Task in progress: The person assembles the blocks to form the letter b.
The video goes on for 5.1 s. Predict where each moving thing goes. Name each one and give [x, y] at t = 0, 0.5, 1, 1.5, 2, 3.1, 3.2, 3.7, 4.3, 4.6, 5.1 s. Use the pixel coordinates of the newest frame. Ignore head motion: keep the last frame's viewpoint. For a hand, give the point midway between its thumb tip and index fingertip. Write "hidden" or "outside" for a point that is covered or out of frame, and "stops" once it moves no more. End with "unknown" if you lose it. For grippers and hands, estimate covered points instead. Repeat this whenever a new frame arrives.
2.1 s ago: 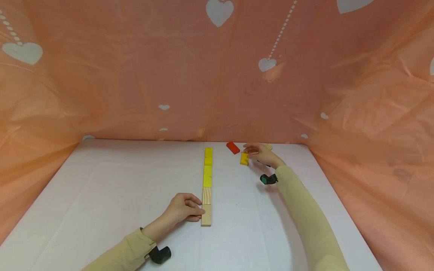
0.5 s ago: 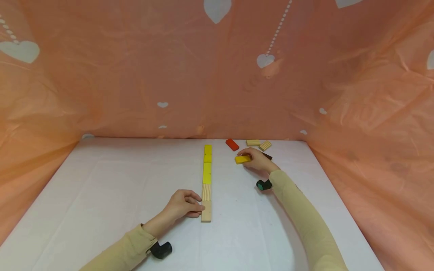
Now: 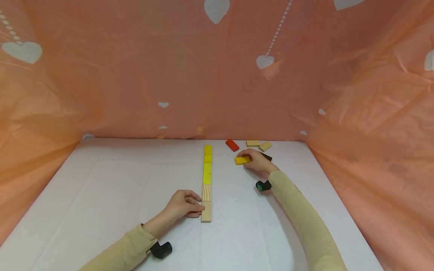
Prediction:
golden yellow block: [243, 160] [241, 160] [235, 163] [227, 172] [222, 178] stops
right hand: [238, 161] [235, 162] [228, 165] [221, 173] [216, 180] [215, 180] [215, 180] [215, 180] [218, 179] stops

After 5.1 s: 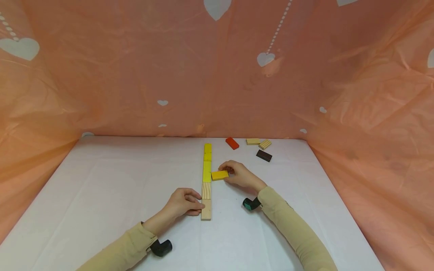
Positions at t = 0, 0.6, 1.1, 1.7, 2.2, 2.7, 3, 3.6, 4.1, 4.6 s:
red block: [232, 143] [232, 143] [232, 143] [232, 143] [232, 143] [233, 145] [234, 147] [236, 149] [239, 152] [240, 160]
right hand: [218, 175] [218, 175] [225, 160] [231, 143] [229, 145] [233, 146] [233, 148] [233, 149] [237, 153] [237, 162]

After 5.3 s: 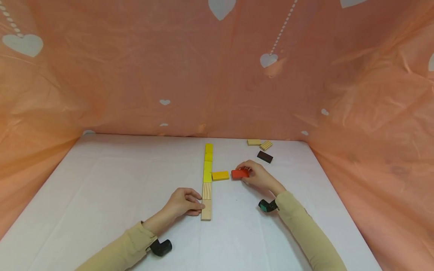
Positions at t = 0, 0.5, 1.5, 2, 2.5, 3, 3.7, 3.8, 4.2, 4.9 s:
right hand: [237, 175] [236, 176] [234, 176] [234, 176] [237, 176] [236, 177] [237, 176] [237, 176] [237, 176] [250, 159]

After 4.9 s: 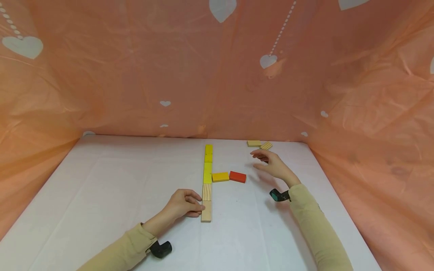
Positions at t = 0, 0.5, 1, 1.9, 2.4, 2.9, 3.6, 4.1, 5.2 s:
dark brown block: [264, 159] [264, 159] [265, 157] [264, 157] [263, 157] [263, 161] [257, 173] [252, 185] [248, 190]
right hand: [250, 160] [261, 155] [262, 156] [261, 157] [260, 157] [260, 159] [255, 171] [250, 181] [246, 187]

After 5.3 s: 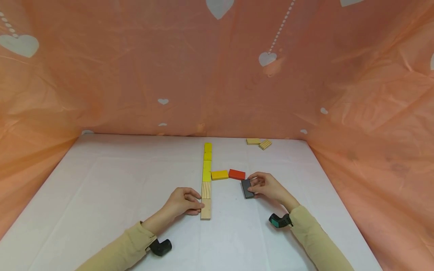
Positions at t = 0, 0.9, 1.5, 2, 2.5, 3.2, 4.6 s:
right hand: [245, 185] [245, 188] [246, 189] [246, 188] [245, 188] [247, 183] [259, 147]

